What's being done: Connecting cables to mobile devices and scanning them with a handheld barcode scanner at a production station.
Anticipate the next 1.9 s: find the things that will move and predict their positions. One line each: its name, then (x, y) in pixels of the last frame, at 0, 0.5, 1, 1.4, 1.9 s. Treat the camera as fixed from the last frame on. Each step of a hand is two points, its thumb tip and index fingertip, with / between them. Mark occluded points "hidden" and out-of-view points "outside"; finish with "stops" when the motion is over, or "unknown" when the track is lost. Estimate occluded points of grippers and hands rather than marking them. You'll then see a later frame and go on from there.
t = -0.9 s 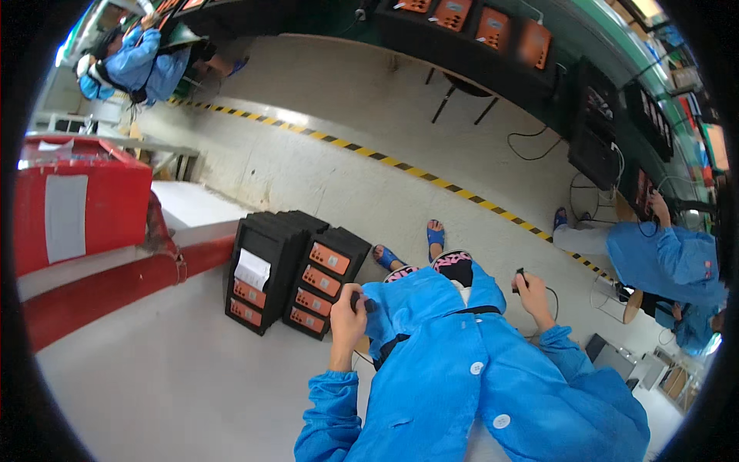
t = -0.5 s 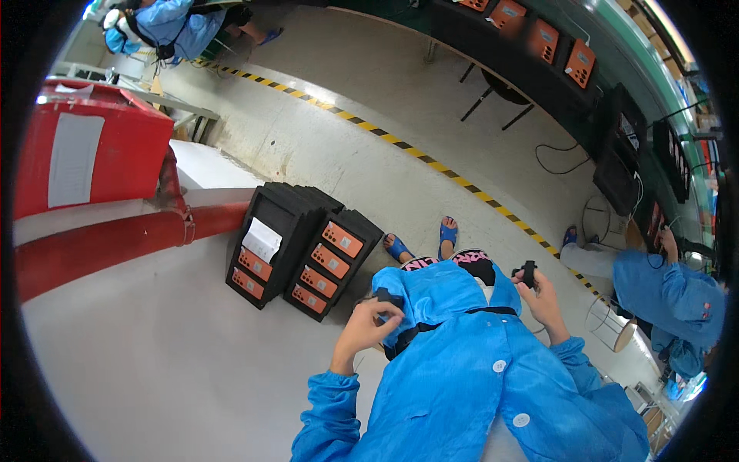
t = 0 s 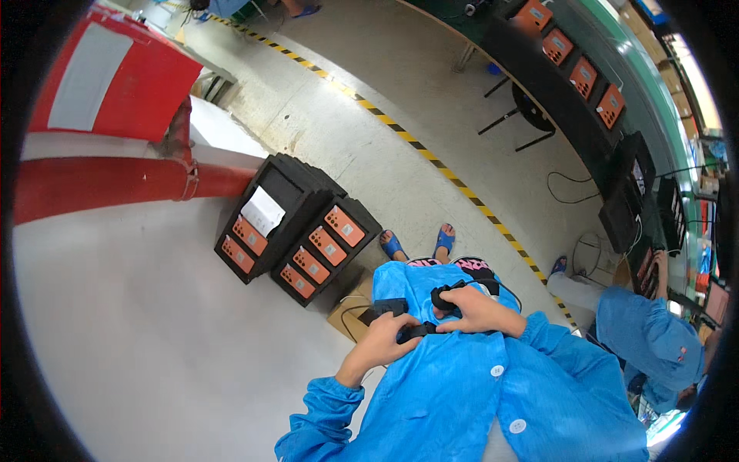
small black corded device: (443, 298) (427, 307) (428, 304) (431, 299) hidden
left hand: (417, 341)/(417, 326) (422, 344)/(418, 328) (423, 337)/(416, 320) (427, 323)/(423, 304) (491, 299)/(495, 271)
right hand: (440, 329)/(441, 313) (423, 342)/(429, 320) (419, 328)/(426, 325) (425, 313)/(426, 309) (486, 308)/(485, 291)

